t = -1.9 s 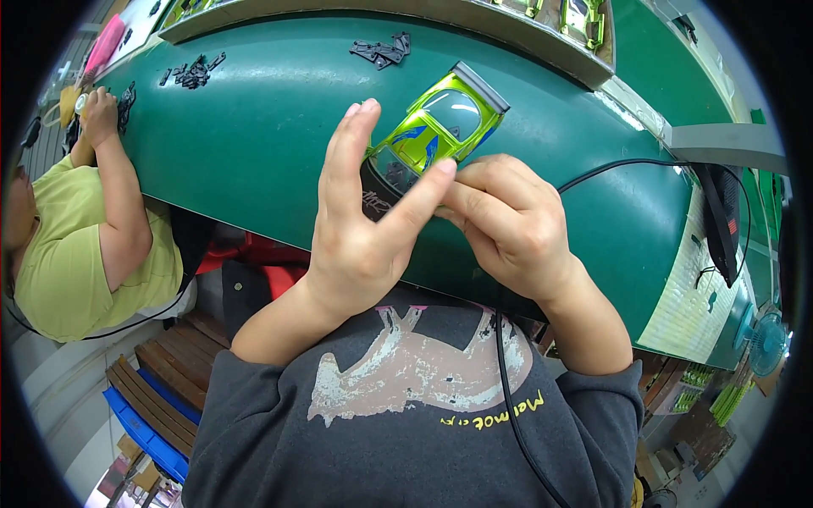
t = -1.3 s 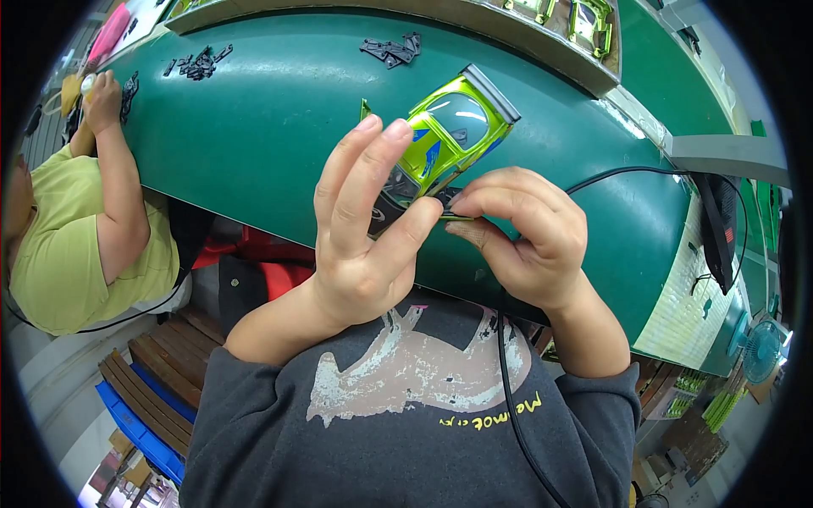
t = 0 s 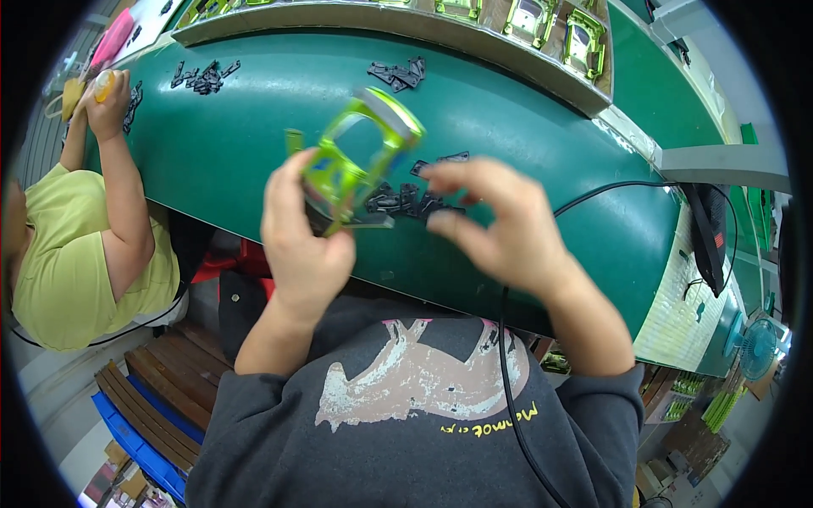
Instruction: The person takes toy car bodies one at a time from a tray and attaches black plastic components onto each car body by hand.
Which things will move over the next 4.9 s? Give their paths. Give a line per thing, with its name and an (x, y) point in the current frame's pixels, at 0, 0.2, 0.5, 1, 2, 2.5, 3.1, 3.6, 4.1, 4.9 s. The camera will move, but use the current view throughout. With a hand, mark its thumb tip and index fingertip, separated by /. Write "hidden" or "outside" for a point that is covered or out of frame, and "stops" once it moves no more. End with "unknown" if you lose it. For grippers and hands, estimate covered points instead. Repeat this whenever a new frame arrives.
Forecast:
green toy car body: (352, 159) (305, 145) (299, 154) (445, 257) (482, 305) (483, 309) (461, 216) (439, 185) (414, 178) (456, 317)
black plastic door panel: (371, 222) (329, 208) (324, 216) (411, 302) (438, 341) (433, 349) (401, 254) (372, 173) (345, 171) (409, 348)
black plastic door panel: hidden (410, 77) (414, 75) (479, 187) (475, 249) (483, 242) hidden hidden (447, 221) (449, 259)
left hand: (336, 200)/(312, 155) (316, 176)/(272, 148) (315, 186)/(276, 154) (396, 246)/(412, 175) (433, 292)/(481, 214) (431, 288)/(460, 265) (431, 267)/(428, 205) (406, 209)/(435, 214) (379, 199)/(418, 202) (414, 295)/(452, 220)
right hand: (436, 215)/(432, 181) (411, 104)/(413, 72) (419, 77)/(422, 69) (491, 187)/(489, 173) (476, 242)/(484, 225) (475, 254)/(476, 236) (482, 231)/(487, 205) (466, 244)/(463, 222) (472, 216)/(471, 188) (461, 259)/(465, 244)

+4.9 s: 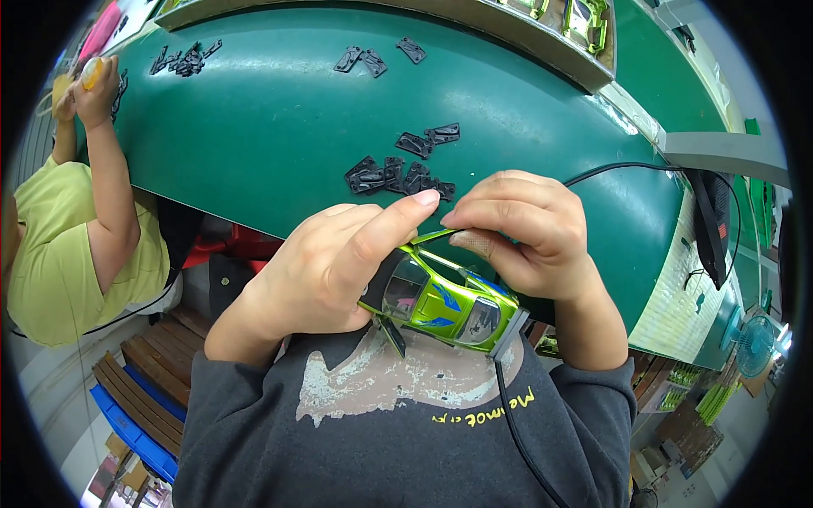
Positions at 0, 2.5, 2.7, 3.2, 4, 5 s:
green toy car body: (441, 302) outside outside hidden hidden hidden
green toy car body: hidden outside outside (408, 179) (436, 289) (385, 148)
left hand: (400, 276)/(437, 194) outside outside (380, 212)/(360, 97) (387, 282)/(442, 188) (328, 180)/(331, 128)
right hand: (449, 238)/(453, 222) (481, 133)/(508, 96) (472, 140)/(505, 95) (444, 224)/(422, 151) (449, 242)/(436, 224) (417, 246)/(402, 213)

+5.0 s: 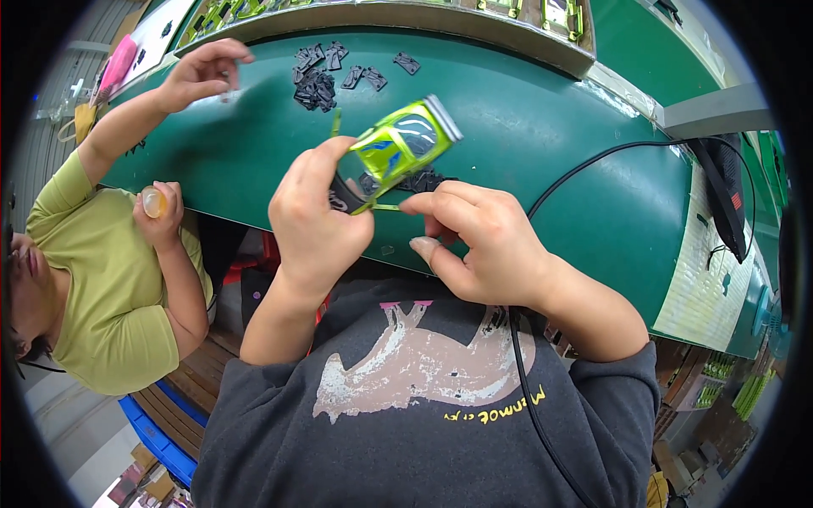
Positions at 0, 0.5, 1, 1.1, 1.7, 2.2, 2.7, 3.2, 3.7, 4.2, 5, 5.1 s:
green toy car body: (391, 152) (327, 138) (348, 143) (364, 136) (433, 139) (432, 147) (439, 153) (431, 131) (420, 131) (428, 138) (414, 143) (416, 143)
black plastic door panel: (445, 133) (444, 133) (463, 140) (442, 178) (437, 189) (433, 198) (436, 194) (439, 190) (442, 186) (440, 196) (429, 201) (429, 200)
left hand: (344, 186)/(341, 138) (310, 178)/(288, 139) (337, 181)/(317, 139) (339, 166)/(314, 131) (386, 163)/(383, 118) (385, 174)/(384, 128) (389, 187)/(397, 133) (424, 198)/(447, 150) (410, 199)/(419, 178) (408, 208)/(416, 189) (384, 195)/(367, 126) (385, 194)/(368, 125)
right hand: (428, 238)/(410, 207) (456, 142)/(450, 125) (475, 135)/(461, 132) (458, 164)/(447, 159) (436, 186)/(432, 175) (431, 214)/(435, 186) (444, 215)/(436, 197) (454, 191)/(454, 174) (451, 196)/(458, 176) (446, 207)/(453, 192) (431, 216)/(440, 183) (432, 213)/(441, 187)

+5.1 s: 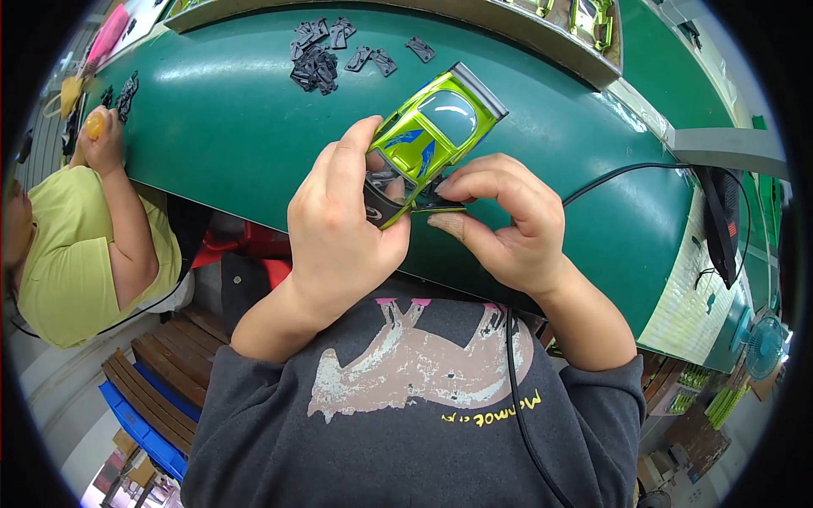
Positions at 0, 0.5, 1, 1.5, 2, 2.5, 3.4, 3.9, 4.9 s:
green toy car body: (427, 140) (440, 225) (451, 272) (427, 266) (428, 276) (458, 285) (459, 298) (459, 304) (426, 159)
black plastic door panel: (438, 207) (426, 261) (415, 310) (392, 317) (385, 321) (421, 318) (416, 333) (416, 334) (354, 159)
black plastic door panel: (420, 48) (420, 48) (420, 48) (423, 49) (461, 154) (459, 231) (465, 228) (480, 234) hidden
left hand: (386, 191)/(377, 116) (375, 218)/(400, 136) (405, 262)/(454, 197) (385, 275)/(393, 235) (378, 260)/(396, 230) (424, 272)/(453, 196) (416, 279)/(440, 247) (410, 277)/(447, 255) (384, 210)/(428, 190)
right hand: (437, 217)/(450, 192) (486, 204)/(500, 177) (454, 248)/(446, 228) (418, 62)/(430, 44) (469, 153)/(471, 138) (472, 239)/(482, 227) (464, 242)/(463, 213) (466, 246)/(459, 228) (470, 229)/(464, 207)

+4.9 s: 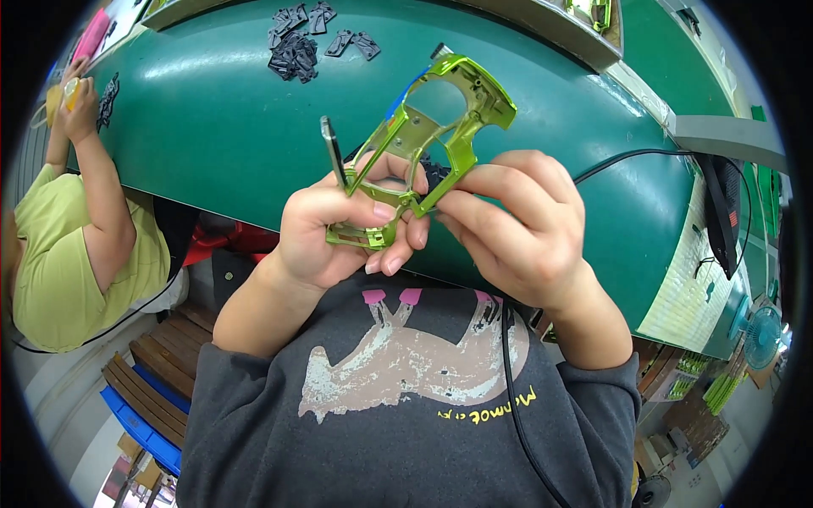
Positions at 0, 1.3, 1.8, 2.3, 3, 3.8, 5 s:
green toy car body: (413, 146) (452, 306) (441, 311) (420, 214) hidden outside hidden
green toy car body: hidden hidden hidden hidden hidden outside (422, 249)
black plastic door panel: (334, 150) (403, 343) (391, 349) hidden hidden hidden hidden
left hand: (368, 204)/(416, 179) (392, 274)/(427, 248) (395, 288)/(426, 231) (396, 225)/(407, 143) unknown
right hand: (462, 220)/(455, 197) (458, 234)/(449, 213) (451, 240)/(451, 227) (437, 280)/(431, 164) (461, 166)/(505, 82) (464, 164)/(485, 105) (438, 263)/(418, 203)

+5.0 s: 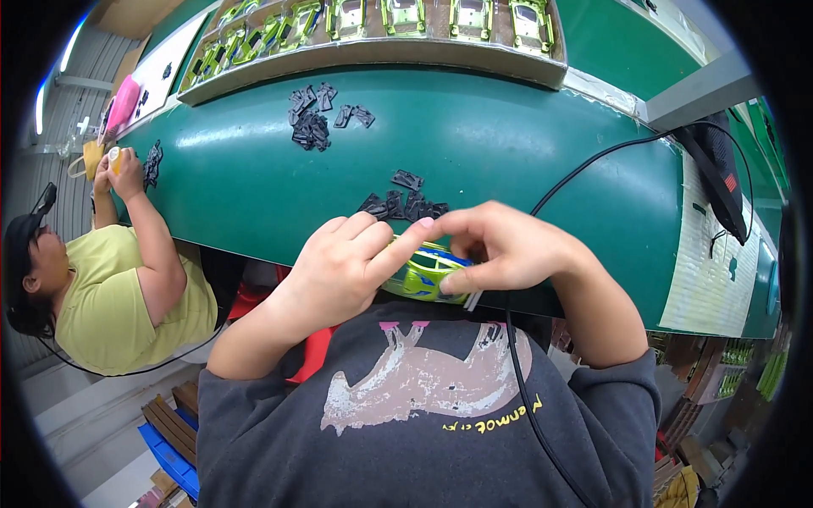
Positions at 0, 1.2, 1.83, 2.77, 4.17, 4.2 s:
green toy car body: (426, 272) (397, 211) (306, 187) (339, 173) (415, 174) (416, 174)
black plastic door panel: hidden hidden hidden (439, 172) (418, 225) (418, 225)
left hand: (371, 263)/(421, 211) (362, 244)/(366, 197) (301, 224)/(278, 190) (344, 218)/(318, 183) (374, 211)/(370, 168) (374, 210)/(371, 167)
right hand: (437, 280)/(420, 236) (430, 259)/(414, 235) (403, 216)/(391, 190) (440, 173)/(439, 165) (438, 223)/(428, 214) (439, 222)/(427, 212)

